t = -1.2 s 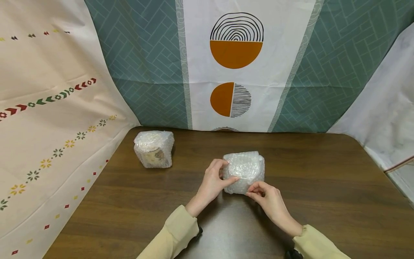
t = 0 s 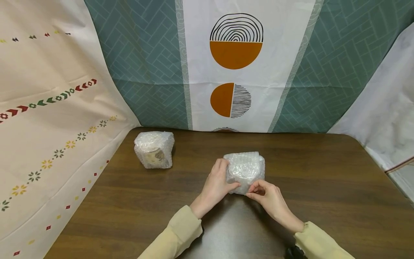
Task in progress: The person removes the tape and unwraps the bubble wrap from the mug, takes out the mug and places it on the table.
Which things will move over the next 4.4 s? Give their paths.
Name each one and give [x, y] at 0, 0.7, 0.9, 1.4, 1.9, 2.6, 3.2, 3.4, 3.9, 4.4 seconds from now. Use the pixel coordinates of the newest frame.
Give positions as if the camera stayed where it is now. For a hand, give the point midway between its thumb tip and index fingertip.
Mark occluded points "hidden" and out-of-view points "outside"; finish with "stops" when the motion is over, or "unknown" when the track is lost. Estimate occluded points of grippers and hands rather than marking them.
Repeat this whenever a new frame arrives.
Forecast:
strip of clear tape: [246, 191] [246, 193] [247, 195] [249, 194] [251, 192] [253, 188] [254, 186] [256, 185] [265, 191] [265, 193]
right hand: [247, 195] [245, 196] [246, 197] [249, 195] [251, 193] [253, 190] [254, 187] [256, 183] [265, 179] [263, 186]

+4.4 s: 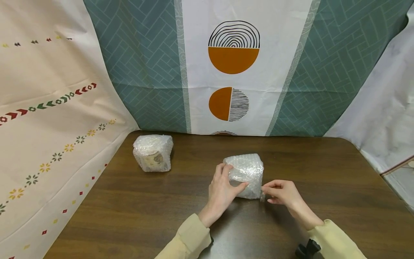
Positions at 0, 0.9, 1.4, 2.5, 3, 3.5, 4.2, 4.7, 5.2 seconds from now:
clear bubble wrap sheet: [244, 176] [243, 170] [242, 168] stops
strip of clear tape: [263, 195] [258, 152] hidden hidden hidden hidden hidden hidden hidden
right hand: [261, 188] [272, 179] [262, 161] [250, 151] [253, 151] [254, 159] [253, 166] [253, 170] [253, 171]

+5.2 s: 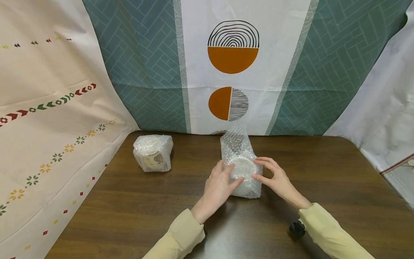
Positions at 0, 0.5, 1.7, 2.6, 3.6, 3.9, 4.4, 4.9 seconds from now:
clear bubble wrap sheet: [241, 165] [241, 165] [236, 166] [232, 166] stops
left hand: [237, 172] [229, 167] [205, 167] [193, 171] [187, 165] [194, 163] [205, 164] [217, 167]

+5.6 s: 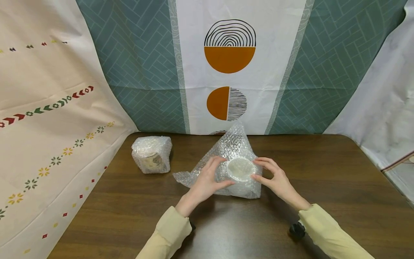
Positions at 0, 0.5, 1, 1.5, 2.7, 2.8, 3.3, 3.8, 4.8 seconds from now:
right hand: [252, 170] [252, 170] [252, 170] [252, 170] [247, 176] [247, 175] [248, 173] [254, 172] [269, 169]

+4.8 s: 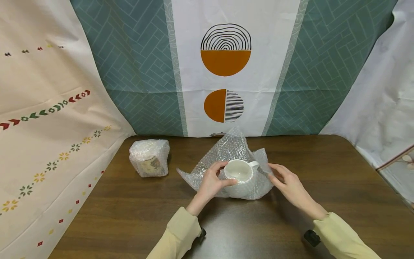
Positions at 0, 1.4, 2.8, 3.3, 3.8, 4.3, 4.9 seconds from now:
right hand: [267, 170] [287, 175] [296, 165] [284, 164] [269, 164] [258, 163] [255, 164]

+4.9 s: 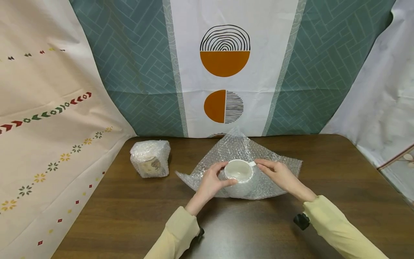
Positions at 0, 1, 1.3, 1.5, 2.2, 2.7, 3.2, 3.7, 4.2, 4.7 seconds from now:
clear bubble wrap sheet: [238, 170] [238, 169] [238, 170] [238, 170] [238, 170] [238, 170] [238, 171] [237, 173] [237, 176] [238, 178]
left hand: [231, 172] [231, 172] [232, 173] [233, 177] [232, 181] [232, 187] [232, 195] [231, 205] [232, 214] [234, 218]

